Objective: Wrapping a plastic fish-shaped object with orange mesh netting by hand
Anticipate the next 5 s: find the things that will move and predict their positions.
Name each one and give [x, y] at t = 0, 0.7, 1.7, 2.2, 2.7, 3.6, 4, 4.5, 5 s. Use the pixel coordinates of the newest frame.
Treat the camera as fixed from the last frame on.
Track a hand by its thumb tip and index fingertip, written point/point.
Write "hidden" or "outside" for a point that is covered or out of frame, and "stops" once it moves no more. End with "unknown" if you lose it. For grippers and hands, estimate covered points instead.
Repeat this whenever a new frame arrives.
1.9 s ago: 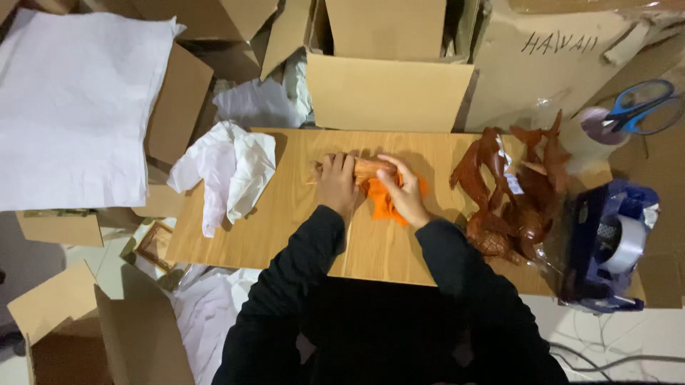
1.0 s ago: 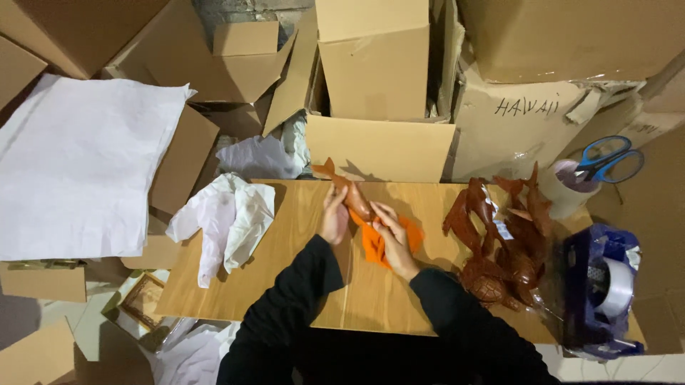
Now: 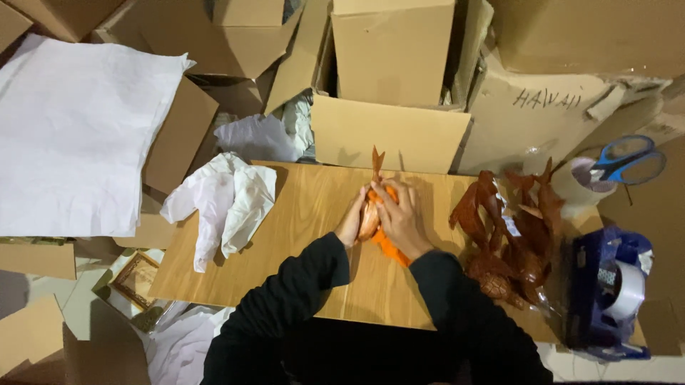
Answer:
brown carved fish figurine: [371, 210] [364, 208] [369, 212] [381, 217] [385, 223] [377, 214] [404, 234] [386, 232] [373, 230]
orange cloth: [386, 222] [377, 219] [380, 222] [394, 223] [405, 220] [394, 222] [396, 216] [398, 217] [392, 223]
left hand: [366, 182]/[382, 180] [351, 181]/[366, 171] [356, 183]/[385, 182] [376, 189]/[390, 193] [388, 202]/[399, 215] [377, 195]/[390, 209] [395, 222]/[402, 216] [391, 197]/[400, 204] [382, 197]/[386, 205]
right hand: [378, 202]/[372, 183] [374, 214]/[374, 203] [378, 208]/[368, 209] [387, 199]/[383, 187] [419, 187]/[417, 172] [392, 197]/[388, 179] [409, 193]/[397, 178] [399, 196]/[392, 179] [392, 198]/[386, 187]

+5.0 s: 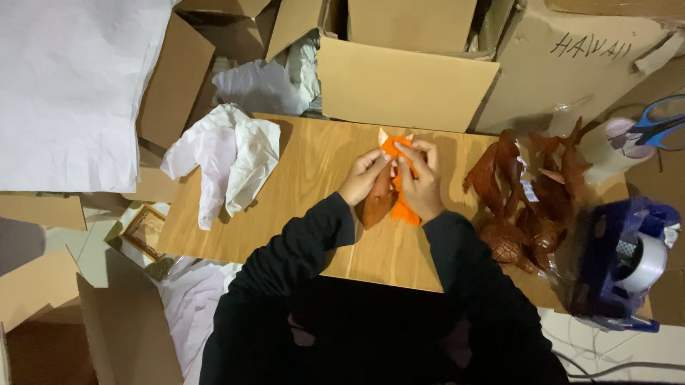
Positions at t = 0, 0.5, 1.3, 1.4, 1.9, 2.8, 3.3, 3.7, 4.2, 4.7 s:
brown carved fish figurine: [380, 190] [380, 191] [369, 176] [368, 176] [376, 183] [360, 174] [350, 160] [367, 167] [357, 152] [359, 151]
orange cloth: [400, 184] [398, 180] [386, 178] [383, 179] [402, 181] [378, 180] [382, 183] [392, 181] [391, 182] [396, 174]
left hand: [391, 155]/[395, 163] [387, 158]/[399, 154] [356, 131]/[377, 132] [351, 134]/[378, 126] [376, 150]/[397, 158] [359, 136]/[365, 134] [333, 130]/[348, 128] [356, 137]/[366, 144] [341, 129]/[345, 130] [337, 133]/[337, 129]
right hand: [403, 156]/[396, 144] [394, 159]/[388, 146] [377, 175]/[366, 171] [371, 181]/[365, 175] [411, 152]/[408, 142] [361, 195]/[370, 170] [360, 196]/[363, 166] [373, 173]/[372, 154] [374, 174]/[370, 172] [399, 171]/[403, 164]

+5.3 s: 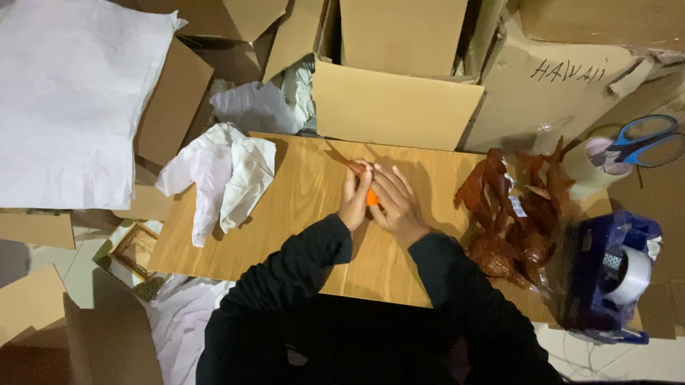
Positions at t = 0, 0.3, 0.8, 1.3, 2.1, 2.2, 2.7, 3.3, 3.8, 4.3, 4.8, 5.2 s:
brown carved fish figurine: [363, 174] [353, 170] [355, 173] [366, 189] [364, 186] [365, 188] [364, 185] [363, 189] [351, 189] [357, 193] [362, 199] [352, 189]
orange cloth: [374, 198] [360, 186] [373, 186] [382, 193] [385, 191] [386, 191] [386, 197] [380, 194] [380, 204] [382, 204] [387, 207] [382, 204]
left hand: [368, 170]/[371, 165] [347, 160]/[353, 155] [345, 153]/[351, 155] [359, 161]/[366, 168] [354, 160]/[365, 172] [354, 160]/[365, 172] [350, 156]/[362, 167] [351, 157]/[363, 171] [334, 149]/[359, 162] [344, 153]/[360, 166] [357, 157]/[370, 171] [343, 155]/[355, 175]
right hand: [369, 196]/[367, 179] [368, 187]/[357, 170] [361, 201]/[370, 166] [374, 187]/[373, 174] [380, 182]/[385, 186] [382, 181]/[387, 188] [393, 176]/[382, 173] [378, 183]/[376, 176] [377, 176]/[366, 174] [367, 190]/[367, 183] [372, 187]/[369, 195] [378, 175]/[371, 180]

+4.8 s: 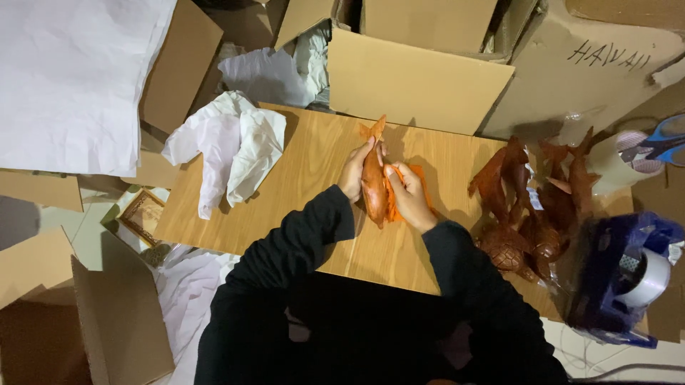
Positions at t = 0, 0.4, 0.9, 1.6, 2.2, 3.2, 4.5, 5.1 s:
brown carved fish figurine: [374, 180] [364, 169] [377, 159] [373, 167] [374, 166] [385, 174] [380, 162] [380, 165]
orange cloth: [399, 190] [395, 187] [390, 200] [390, 189] [387, 180] [396, 190] [391, 185] [403, 183]
left hand: [372, 135]/[384, 151] [357, 132]/[368, 155] [366, 129]/[367, 127] [377, 138]/[385, 152] [378, 141]/[388, 147] [389, 148]/[393, 150] [382, 144]/[384, 143] [380, 141]/[383, 139]
right hand: [386, 168]/[382, 176] [393, 156]/[385, 160] [366, 184]/[372, 173] [386, 178]/[382, 157] [381, 179]/[374, 169] [396, 170]/[399, 165] [384, 173]/[388, 169] [406, 164]/[413, 161]

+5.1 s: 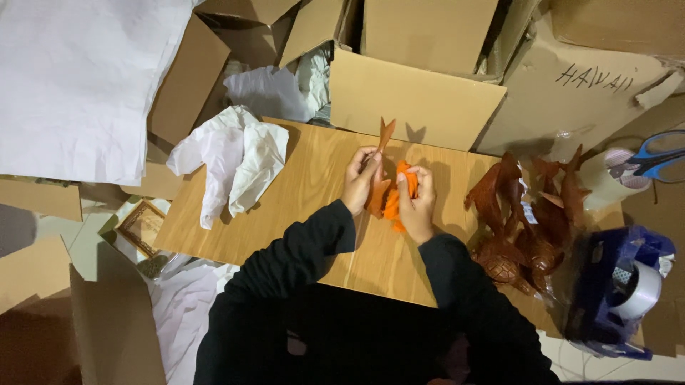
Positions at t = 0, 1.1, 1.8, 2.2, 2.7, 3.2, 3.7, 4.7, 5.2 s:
brown carved fish figurine: [379, 175] [401, 160] [386, 163] [381, 167] [389, 171] [391, 174] [387, 167] [401, 170] [401, 168]
orange cloth: [401, 192] [411, 192] [398, 197] [396, 198] [402, 207] [400, 209] [400, 197] [394, 189] [396, 191]
left hand: [379, 153]/[382, 151] [403, 176]/[397, 150] [386, 161]/[393, 148] [379, 153]/[385, 144] [393, 166]/[393, 153] [398, 173]/[403, 160] [393, 169]/[394, 166] [388, 182]/[398, 152] [387, 174]/[401, 156]
right hand: [404, 175]/[410, 172] [390, 180]/[415, 157] [374, 190]/[386, 170] [375, 189]/[387, 170] [398, 177]/[400, 171] [402, 178]/[409, 175] [406, 184]/[409, 166] [396, 184]/[391, 173] [399, 184]/[395, 175]

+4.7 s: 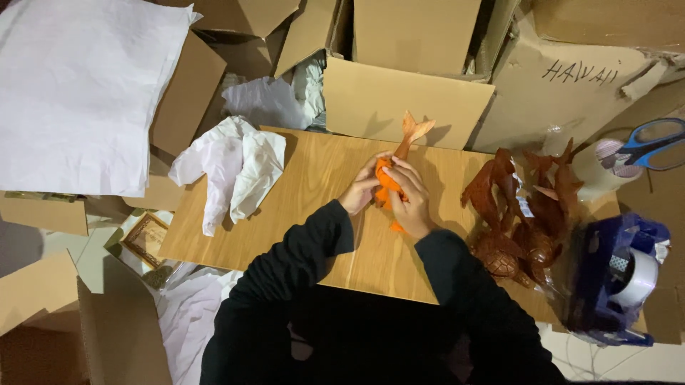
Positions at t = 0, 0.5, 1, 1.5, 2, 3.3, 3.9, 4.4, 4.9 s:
brown carved fish figurine: [394, 166] [395, 165] [378, 167] [385, 169] [386, 170] [394, 178] [386, 173] [377, 170] [384, 173]
orange cloth: [387, 184] [390, 186] [404, 190] [388, 180] [388, 180] [407, 197] [417, 188] [377, 186] [391, 191]
left hand: [382, 179]/[391, 149] [382, 171]/[394, 154] [372, 149]/[387, 150] [373, 157]/[389, 153] [378, 162]/[388, 152] [390, 171]/[404, 165] [391, 172]/[395, 159] [364, 158]/[384, 155] [370, 163]/[391, 160]
right hand: [390, 180]/[383, 168] [393, 180]/[388, 170] [417, 177]/[405, 163] [380, 183]/[383, 168] [378, 182]/[379, 164] [413, 158]/[407, 149] [445, 151]/[447, 143] [364, 190]/[369, 173] [379, 182]/[387, 183]

